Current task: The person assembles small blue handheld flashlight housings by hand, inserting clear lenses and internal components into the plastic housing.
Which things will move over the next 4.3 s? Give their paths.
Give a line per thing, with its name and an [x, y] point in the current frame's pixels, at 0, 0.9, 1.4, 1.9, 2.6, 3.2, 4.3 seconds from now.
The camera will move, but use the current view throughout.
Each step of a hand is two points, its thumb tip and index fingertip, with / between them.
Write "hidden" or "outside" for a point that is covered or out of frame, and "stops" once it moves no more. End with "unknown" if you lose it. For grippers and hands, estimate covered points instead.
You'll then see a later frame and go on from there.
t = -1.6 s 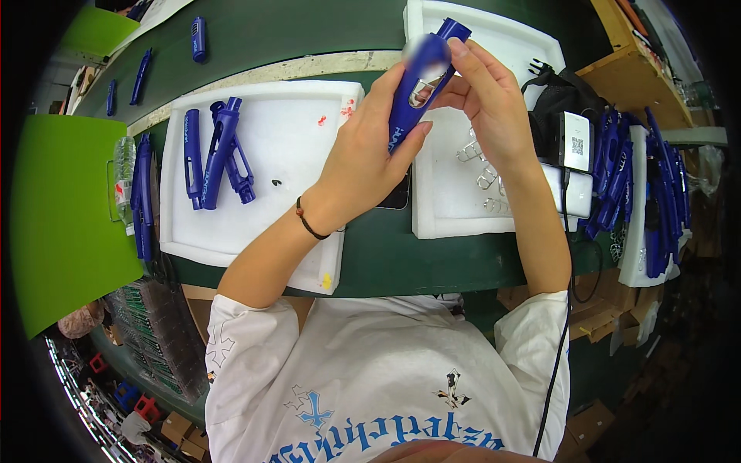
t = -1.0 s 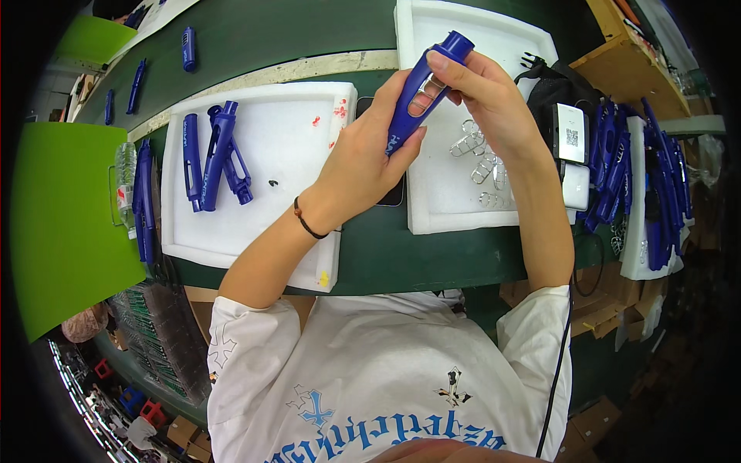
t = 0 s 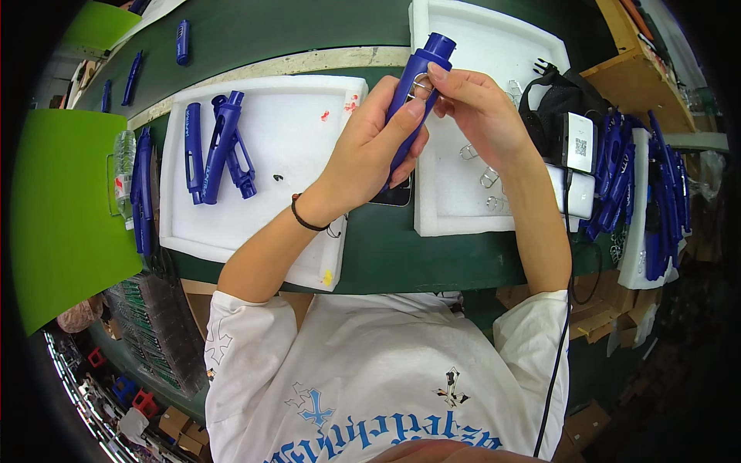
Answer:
blue plastic housing: [417, 95] [425, 98] [372, 74] [253, 13] stops
blue plastic housing: [221, 147] [221, 147] [221, 147] [202, 125] [177, 93] [408, 116] [403, 93]
clear plastic lens: [420, 89] [426, 84] [378, 51] [254, 3] stops
clear plastic lens: hidden hidden hidden [477, 139] [455, 109] [440, 87] [404, 86]
left hand: [418, 100]/[421, 115] [419, 109]/[420, 95] [369, 59]/[376, 71] outside [200, 99]/[190, 90] [416, 115]/[430, 97] [407, 104]/[410, 82]
right hand: [436, 70]/[418, 94] [443, 63]/[458, 40] [488, 86]/[495, 84] [488, 143]/[485, 129] [469, 101]/[472, 82] [457, 73]/[451, 55] [425, 90]/[427, 71]

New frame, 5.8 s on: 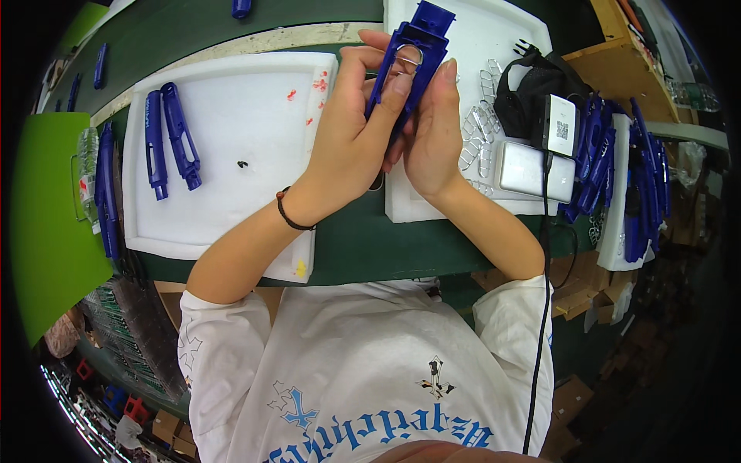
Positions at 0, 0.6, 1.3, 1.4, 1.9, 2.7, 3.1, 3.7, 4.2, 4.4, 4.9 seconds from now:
blue plastic housing: [405, 72] [412, 50] [377, 6] outside outside stops
blue plastic housing: [179, 135] [179, 135] [179, 135] [179, 135] [170, 152] [330, 95] [340, 109] [374, 102] [371, 106] [365, 101] [364, 74]
clear plastic lens: [404, 65] [414, 50] outside outside outside stops
clear plastic lens: hidden hidden hidden hidden [452, 63] [371, 112] [376, 103] [404, 71] [376, 95] [367, 89] [366, 69]
left hand: [404, 81]/[398, 68] [389, 105]/[390, 31] [377, 64]/[355, 29] [356, 4]/[347, 0] [200, 74]/[170, 81] [342, 146]/[327, 76] [346, 163]/[363, 68] [354, 72]/[386, 64] [355, 139]/[390, 69] [356, 135]/[385, 61] [368, 90]/[383, 71]
right hand: [459, 57]/[369, 41] [435, 30]/[402, 53] [443, 39]/[422, 50] [442, 80]/[446, 66] [448, 74]/[451, 63] [382, 121]/[370, 96] [384, 105]/[374, 65] [416, 67]/[407, 27] [395, 85]/[396, 71] [387, 85]/[386, 66] [380, 83]/[406, 20]

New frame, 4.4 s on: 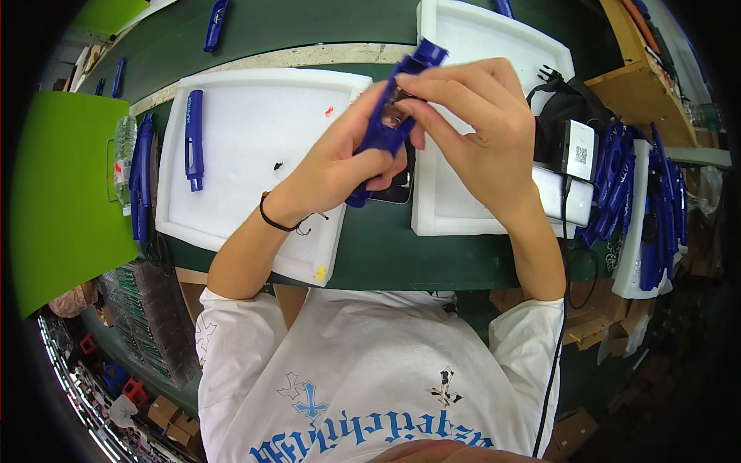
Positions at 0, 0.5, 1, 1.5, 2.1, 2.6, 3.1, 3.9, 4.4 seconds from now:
blue plastic housing: [393, 120] [391, 97] [434, 118] [418, 112] [408, 112] [419, 101] [421, 104] outside [248, 11]
clear plastic lens: [395, 109] [395, 91] hidden hidden [411, 89] [418, 105] [431, 101] outside outside
left hand: [384, 150]/[412, 84] [396, 110]/[410, 93] [412, 131]/[424, 99] [411, 118]/[424, 98] [411, 109]/[425, 100] [417, 136]/[411, 81] [421, 152]/[414, 82] [307, 7]/[274, 7] [208, 146]/[185, 150]
right hand: [413, 106]/[412, 89] [406, 104]/[429, 49] [434, 98]/[407, 84] [422, 86]/[391, 75] [422, 78]/[388, 75] [430, 79]/[416, 93] [455, 70]/[425, 86] [504, 160]/[493, 130] [509, 130]/[498, 119]

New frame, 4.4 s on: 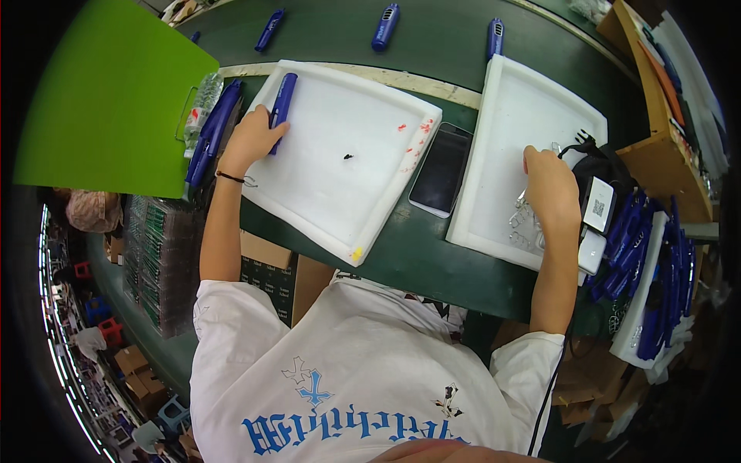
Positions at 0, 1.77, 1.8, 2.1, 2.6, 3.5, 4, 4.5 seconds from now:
blue plastic housing: [280, 111] [469, 147] [468, 147] [466, 139] [465, 121] [493, 137] [477, 143] [475, 145]
clear plastic lens: hidden [480, 140] [479, 136] [474, 130] [466, 119] [476, 127] [481, 131] [484, 144]
left hand: [287, 124]/[264, 121] [463, 147]/[482, 123] [461, 146]/[480, 121] [453, 166]/[482, 132] [462, 138]/[474, 127] [476, 150]/[485, 143] [472, 136]/[489, 138] [454, 110]/[487, 177]
right hand: [542, 180]/[535, 169] [483, 128]/[487, 124] [484, 127]/[489, 123] [483, 124]/[489, 119] [482, 126]/[483, 108] [493, 121]/[484, 111] [512, 111]/[474, 98] [485, 119]/[484, 114]

